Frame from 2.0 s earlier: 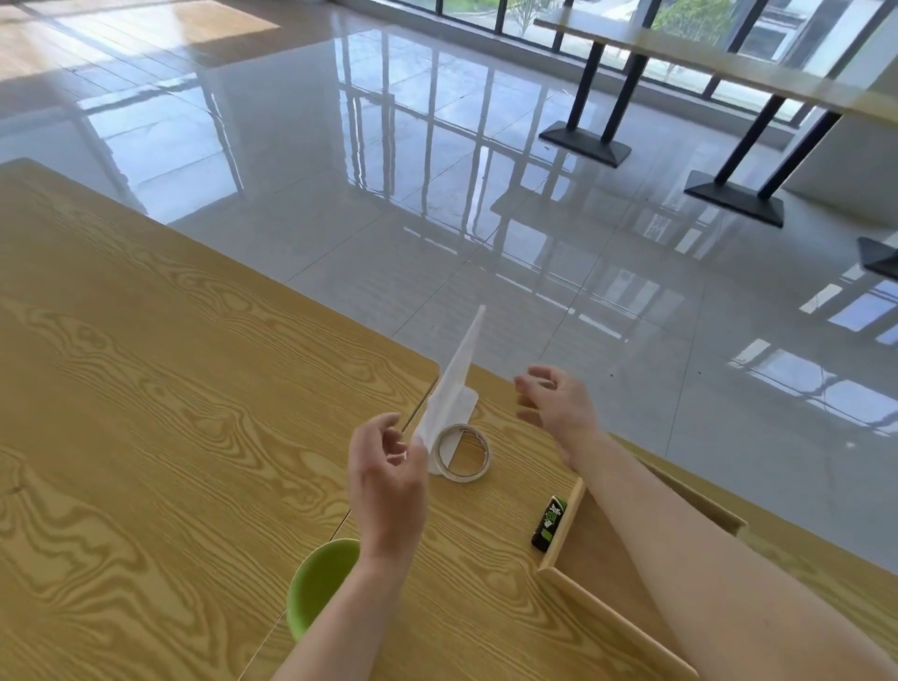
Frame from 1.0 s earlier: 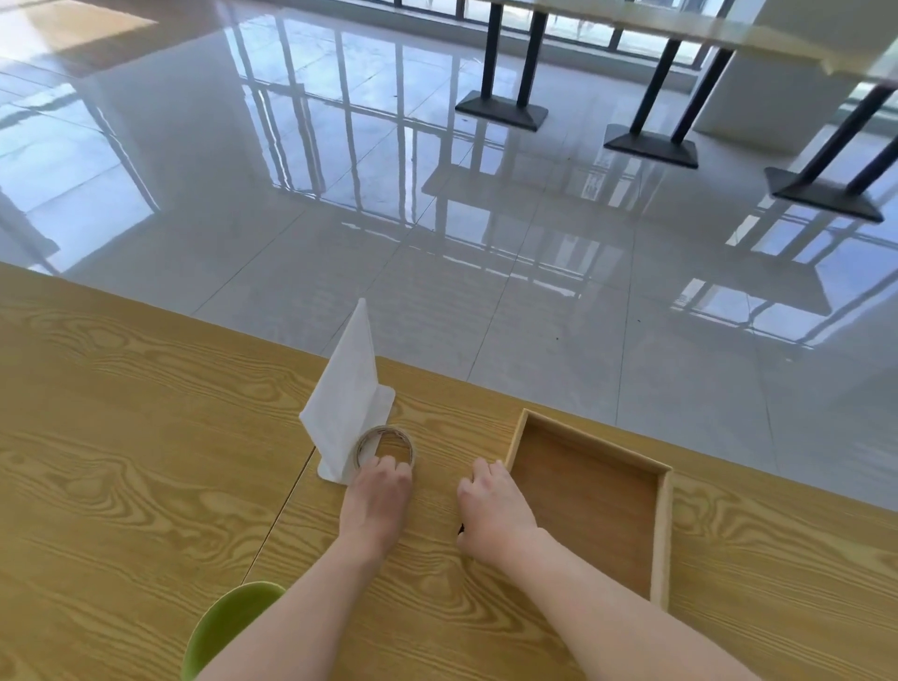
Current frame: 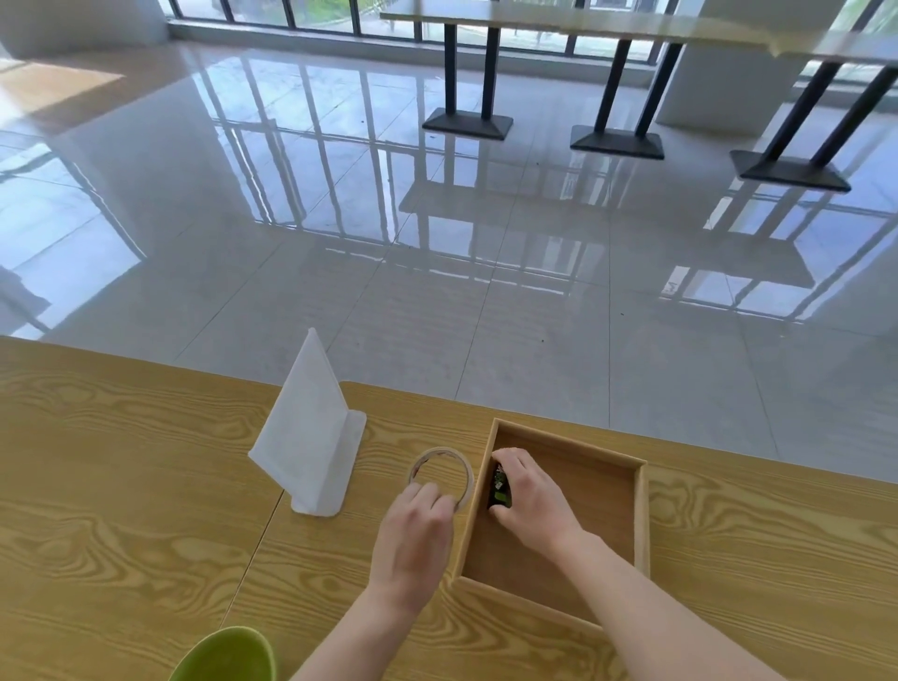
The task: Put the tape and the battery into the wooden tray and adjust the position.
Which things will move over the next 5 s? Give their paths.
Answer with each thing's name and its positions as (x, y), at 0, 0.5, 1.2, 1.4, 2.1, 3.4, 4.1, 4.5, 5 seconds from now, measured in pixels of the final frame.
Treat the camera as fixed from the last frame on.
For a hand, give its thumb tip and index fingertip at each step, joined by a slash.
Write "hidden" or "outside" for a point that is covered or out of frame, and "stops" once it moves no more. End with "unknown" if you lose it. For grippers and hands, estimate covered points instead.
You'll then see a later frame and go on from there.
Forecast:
roll of tape: (441, 477) (527, 490) (551, 493) (543, 490) (536, 468) (410, 446) stops
black and green battery: (500, 486) (503, 477) (503, 470) (502, 465) (501, 447) (391, 444) stops
wooden tray: (556, 524) (556, 524) (556, 524) (556, 524) (556, 524) (487, 507) (444, 493) (444, 493) (437, 491)
left hand: (448, 517)/(453, 523) (514, 544)/(528, 540) (496, 497)/(501, 479) (490, 491)/(493, 487) (498, 482)/(501, 472) (408, 515)/(399, 485) (345, 521)/(357, 490) (340, 523)/(353, 490) (328, 527)/(352, 504)
right hand: (492, 506)/(491, 455) (546, 493)/(545, 480) (546, 512)/(583, 476) (540, 518)/(573, 468) (534, 495)/(562, 452) (560, 521)/(565, 510) (509, 503)/(516, 496) (504, 505)/(508, 503) (495, 504)/(501, 503)

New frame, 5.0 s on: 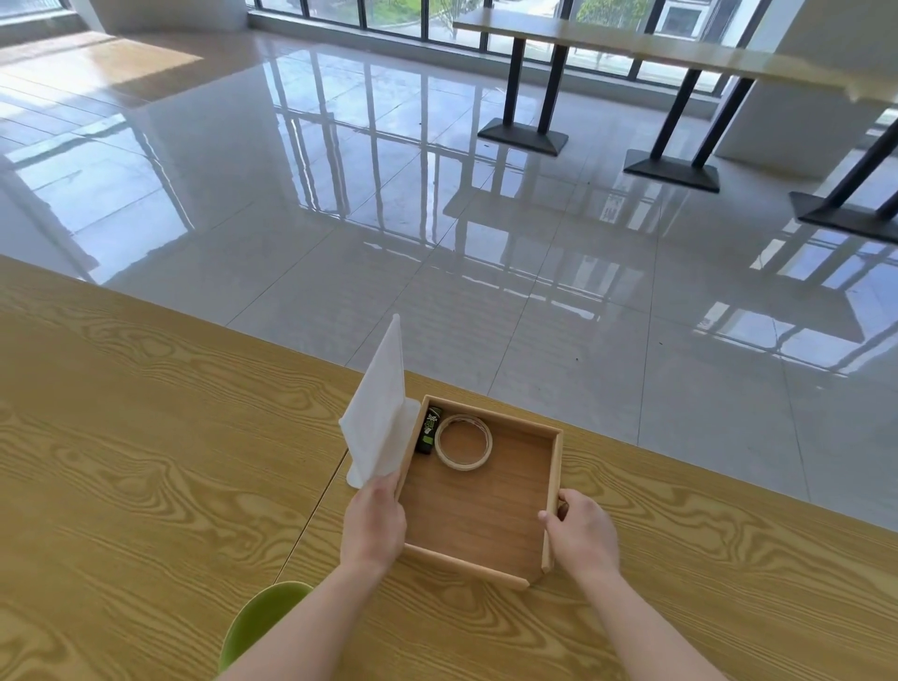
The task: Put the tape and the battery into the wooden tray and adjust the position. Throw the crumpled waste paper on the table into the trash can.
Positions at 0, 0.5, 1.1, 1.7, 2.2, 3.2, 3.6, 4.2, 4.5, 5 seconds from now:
wooden tray: (478, 489) (479, 488) (478, 485) (465, 462) (465, 462) (465, 462) (465, 462) hidden hidden hidden
left hand: (383, 504)/(407, 487) (391, 506)/(400, 506) (413, 503)/(408, 465) (518, 517)/(525, 456) (716, 638)/(717, 550) outside outside outside outside outside
right hand: (543, 508)/(549, 508) (544, 508)/(552, 498) (548, 504)/(565, 488) (607, 531)/(625, 498) (797, 664)/(814, 612) outside outside outside outside outside

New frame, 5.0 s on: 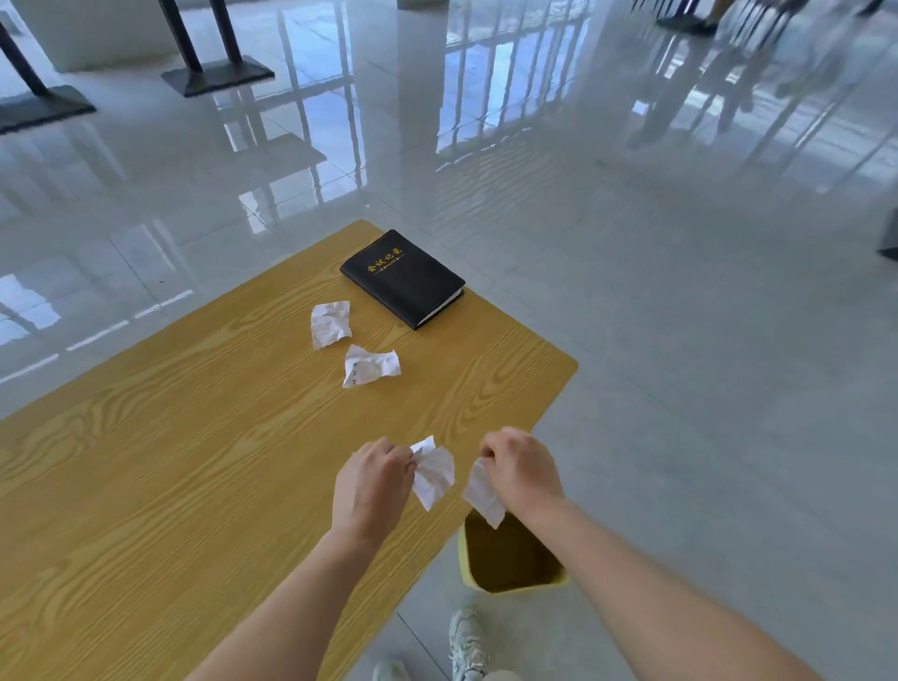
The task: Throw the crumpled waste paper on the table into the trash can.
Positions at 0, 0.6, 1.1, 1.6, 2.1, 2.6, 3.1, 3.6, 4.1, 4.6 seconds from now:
crumpled white paper: (431, 472) (552, 533) (544, 548) (517, 561) (512, 563) hidden hidden hidden hidden hidden
crumpled white paper: (484, 493) (568, 545) (567, 558) (542, 566) (530, 569) (504, 554) stops
left hand: (410, 463)/(399, 482) (537, 529)/(538, 539) (533, 560)/(532, 556) (507, 549)/(507, 551) (507, 553)/(505, 550) (504, 542)/(504, 536) (543, 538)/(536, 526) (584, 508)/(574, 480) (422, 467)/(411, 427) (333, 413)/(325, 379)
right hand: (494, 448)/(488, 455) (596, 503)/(587, 510) (591, 517)/(584, 518) (570, 530)/(565, 535) (558, 534)/(554, 538) (554, 533)/(553, 526) (573, 527)/(570, 510) (614, 497)/(609, 467) (491, 430)/(489, 396) (404, 393)/(408, 366)

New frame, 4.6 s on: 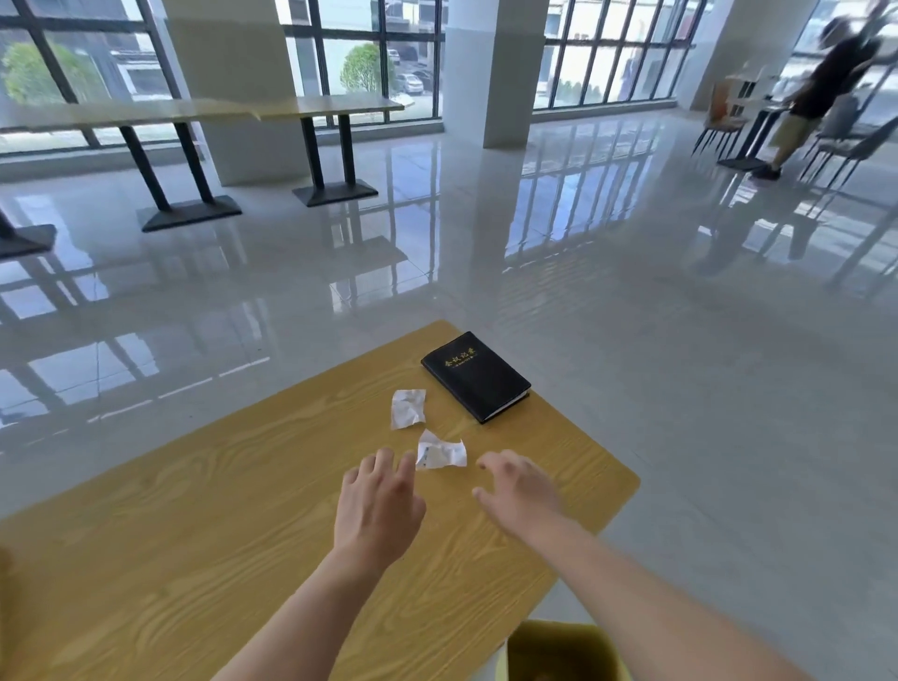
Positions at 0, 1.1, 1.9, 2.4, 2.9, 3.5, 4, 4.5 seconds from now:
crumpled white paper: (408, 409) (413, 408) (391, 425) (384, 440) (388, 461) (475, 503) (624, 570) (604, 667)
crumpled paper with black print: (441, 452) (428, 453) (437, 450) (434, 453) (452, 474) (534, 536) (672, 601) outside
left hand: (414, 491)/(410, 459) (412, 399)/(407, 380) (386, 415)/(387, 426) (378, 435)/(377, 447) (376, 458)/(376, 471) (461, 507)/(455, 527) (618, 578)/(623, 594) (612, 673)/(615, 669)
right hand: (475, 482)/(479, 457) (425, 438)/(428, 420) (440, 429)/(442, 438) (437, 434)/(442, 442) (458, 463)/(459, 451) (544, 526)/(546, 515) (695, 594)/(691, 588) (681, 666)/(680, 661)

